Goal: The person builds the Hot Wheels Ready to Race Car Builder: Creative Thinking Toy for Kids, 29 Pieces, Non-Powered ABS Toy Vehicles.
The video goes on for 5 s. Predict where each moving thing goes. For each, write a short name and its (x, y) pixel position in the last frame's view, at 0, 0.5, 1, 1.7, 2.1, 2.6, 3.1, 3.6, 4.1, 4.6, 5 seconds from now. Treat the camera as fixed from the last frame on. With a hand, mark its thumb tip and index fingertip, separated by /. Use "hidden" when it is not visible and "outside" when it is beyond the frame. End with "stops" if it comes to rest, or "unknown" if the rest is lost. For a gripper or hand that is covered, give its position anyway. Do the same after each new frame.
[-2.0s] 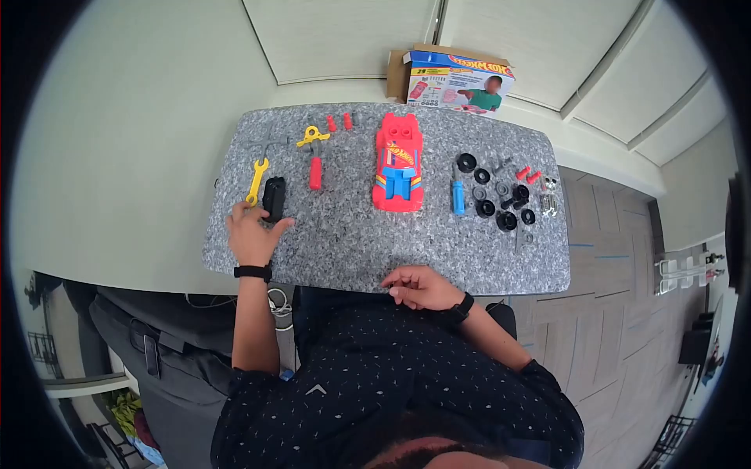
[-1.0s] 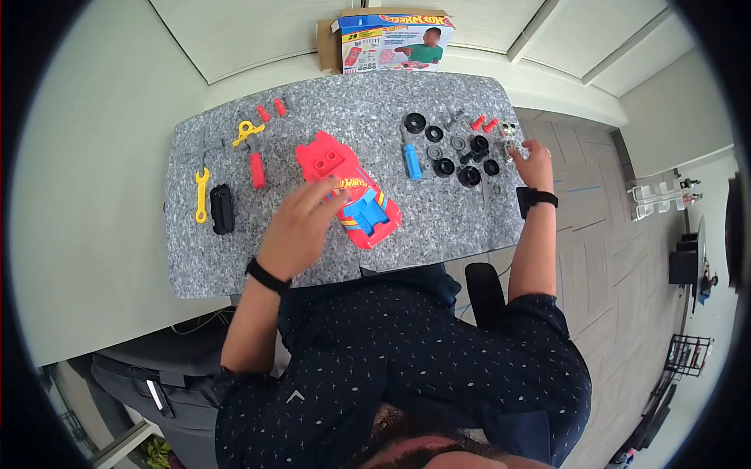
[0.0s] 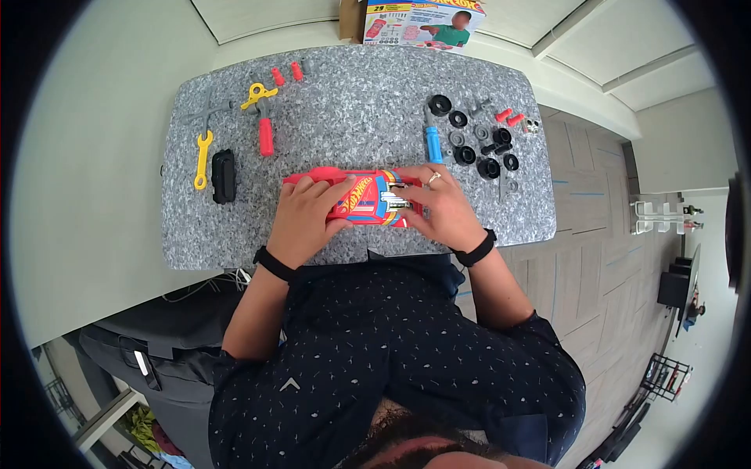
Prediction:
red toy car body: (357, 197) (360, 195) (371, 199) (367, 201) (367, 201) (367, 201) (366, 199) (367, 197) (367, 196) (369, 187) (369, 187)
chrome engine block with two holes: (532, 125) (532, 125) (531, 123) (520, 123) (527, 131) (357, 195) (333, 198) (336, 199) (336, 198) (336, 189) (336, 189)
red plastic screw: (515, 120) (515, 120) (515, 120) (515, 120) (515, 120) (515, 120) (515, 120) (515, 120) (509, 108) (359, 225) (305, 177)
left hand: (348, 229)/(351, 180) (351, 225)/(354, 176) (360, 231)/(361, 181) (312, 209)/(309, 164) (313, 207)/(310, 166) (342, 227)/(337, 172) (324, 216)/(327, 184) (327, 217)/(327, 185) (328, 219)/(328, 182) (356, 244)/(360, 205) (313, 190)/(310, 164)
right hand: (407, 211)/(395, 186) (428, 204)/(430, 165) (524, 129)/(539, 123) (515, 121)/(522, 116) (524, 131)/(532, 122) (364, 213)/(355, 173) (411, 176)/(419, 137) (528, 111)/(529, 95) (515, 111)/(512, 99) (377, 237)/(374, 218) (434, 155)/(437, 137)

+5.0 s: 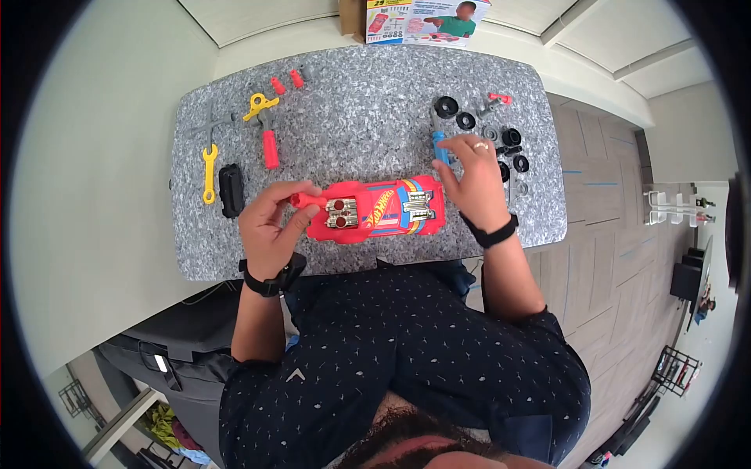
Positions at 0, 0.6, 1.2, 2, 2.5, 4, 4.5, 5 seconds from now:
red toy car body: (375, 208) (375, 208) (362, 214) (353, 224) (353, 224) (360, 219) (375, 209) (370, 210)
red plastic screw: (307, 200) (337, 207) hidden hidden hidden hidden (338, 205) (338, 205)
blue-handled toy screwdriver: (440, 145) (430, 134) (337, 193) (320, 206) (323, 198) (320, 200) (460, 113) (515, 93)
left hand: (317, 211)/(312, 186) (338, 214)/(340, 191) (334, 210)/(332, 192) (334, 215)/(331, 195) (331, 208)/(332, 183) (350, 233)/(342, 195) (349, 236)/(346, 181) (324, 230)/(310, 179)
right hand: (440, 165)/(442, 146) (436, 144)/(437, 128) (347, 205)/(321, 179) (328, 224)/(314, 196) (322, 216)/(313, 191) (324, 215)/(310, 195) (445, 122)/(445, 86) (509, 104)/(508, 90)

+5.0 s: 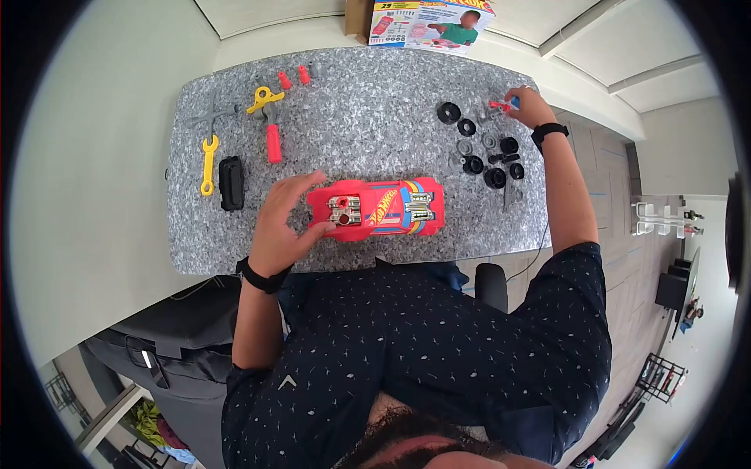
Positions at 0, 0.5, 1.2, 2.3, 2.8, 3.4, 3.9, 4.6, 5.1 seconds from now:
red toy car body: (377, 208) (377, 208) (369, 215) (363, 223) (373, 213) (374, 212) (374, 215) (376, 206) (375, 201)
red plastic screw: (500, 106) (476, 96) (339, 213) stops
blue-handled toy screwdriver: (514, 103) (518, 109) (360, 205) (336, 218) (343, 215) (342, 223) (338, 227) (524, 158) (520, 185)
left hand: (329, 226)/(319, 174) (322, 210)/(316, 175) (314, 218)/(316, 186) (338, 226)/(336, 192) (337, 224)/(338, 188) (353, 233)/(346, 184) (354, 229)/(349, 186) (345, 236)/(343, 180) (343, 229)/(340, 174)
right hand: (508, 113)/(508, 100) (492, 108)/(490, 87) (352, 222)/(331, 198) (337, 235)/(323, 210) (338, 233)/(328, 208) (338, 242)/(319, 215) (342, 237)/(318, 219) (508, 154)/(511, 136) (505, 176)/(509, 164)

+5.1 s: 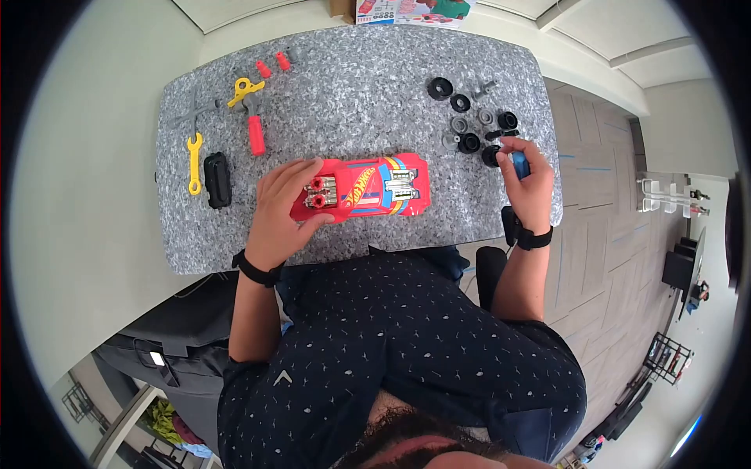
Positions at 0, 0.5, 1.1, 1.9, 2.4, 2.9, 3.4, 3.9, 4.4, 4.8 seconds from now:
red toy car body: (361, 188) (367, 186) (363, 185) (358, 164) (358, 164) (341, 173) stops
blue-handled toy screwdriver: (520, 164) (488, 164) (490, 159) (457, 180) (479, 135) (465, 124) (492, 130) (435, 176) stops
black toy wheel: (468, 143) (471, 142) (476, 148) (422, 167) (399, 169) stops
gray wheel rim: (459, 124) (459, 124) (459, 124) (459, 124) (459, 124) (462, 125) (467, 127) (400, 175) (396, 172) (396, 168)
left hand: (330, 220)/(321, 163) (339, 231)/(347, 168) (320, 221)/(318, 161) (315, 181)/(308, 138) (313, 180)/(307, 136) (295, 191)/(288, 148) stops
right hand: (502, 155)/(506, 141) (472, 164)/(482, 137) (471, 161)/(476, 133) (425, 191)/(432, 147) (477, 135)/(470, 118) (461, 128)/(459, 114) (468, 128)/(469, 117) (408, 178)/(403, 158) (404, 168)/(404, 154) (400, 179)/(402, 163)

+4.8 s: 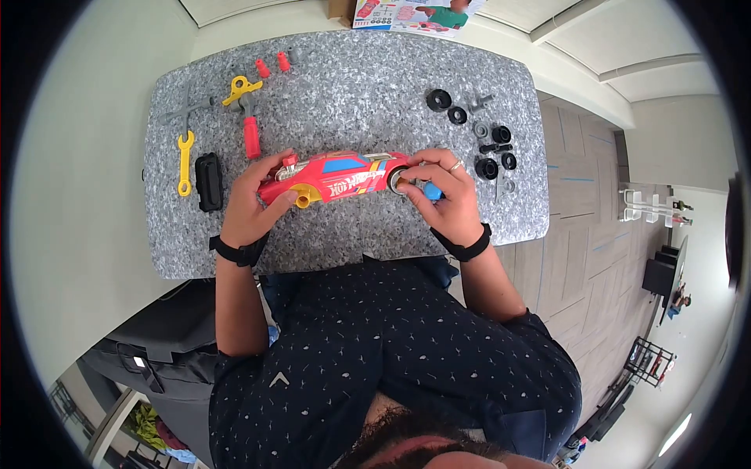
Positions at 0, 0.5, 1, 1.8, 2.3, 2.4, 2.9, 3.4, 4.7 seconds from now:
blue-handled toy screwdriver: (432, 191) (431, 186) (502, 156) (492, 140) (438, 188) (458, 180) (459, 203) (447, 205) (432, 188)
gray plastic bolt: (475, 108) (475, 108) (475, 108) (473, 123) (409, 185) (405, 187) (405, 187) (402, 181) hidden
right hand: (401, 191)/(405, 175) (388, 197)/(409, 167) (485, 144)/(492, 134) (462, 131)/(467, 112) (411, 192)/(406, 168) (440, 194)/(433, 160) (468, 231)/(445, 226) (473, 222)/(431, 213) (431, 208)/(428, 166)

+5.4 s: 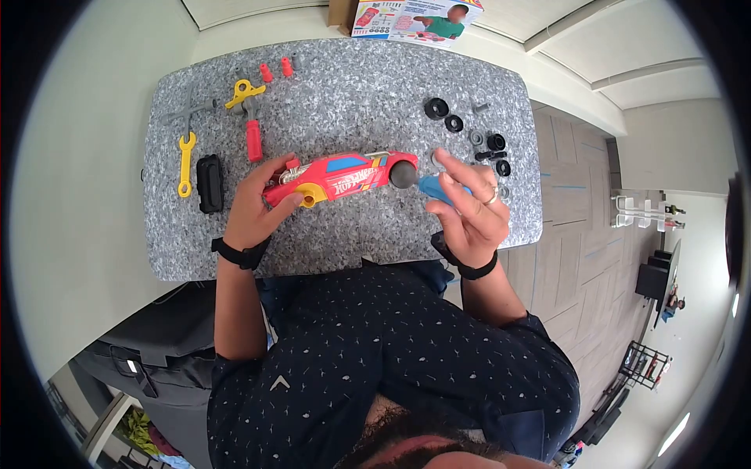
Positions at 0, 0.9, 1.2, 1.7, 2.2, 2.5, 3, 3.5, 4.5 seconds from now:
red toy car body: (340, 177) (344, 179) (345, 178) (351, 178) (357, 179) stops
blue-handled toy screwdriver: (437, 189) (439, 191) (544, 173) (508, 146) (518, 167) (368, 218) (461, 186) (351, 222) (490, 182)
black toy wheel: (495, 142) (495, 142) (495, 142) (496, 143) (490, 150) (334, 205) (328, 200) (331, 196) (466, 167)
left hand: (299, 197)/(291, 156) (302, 198)/(294, 158) (302, 198)/(296, 156) (312, 204)/(309, 166) (326, 218)/(318, 168) (332, 224)/(324, 169) (331, 228)/(321, 167) (326, 214)/(324, 166) (329, 213)/(323, 165)
right hand: (420, 206)/(431, 177) (416, 197)/(433, 161) (521, 160)/(533, 142) (509, 152)/(493, 131) (478, 173)/(496, 146) (341, 227)/(342, 209) (432, 181)/(440, 166) (339, 217)/(336, 203) (474, 186)/(488, 173)

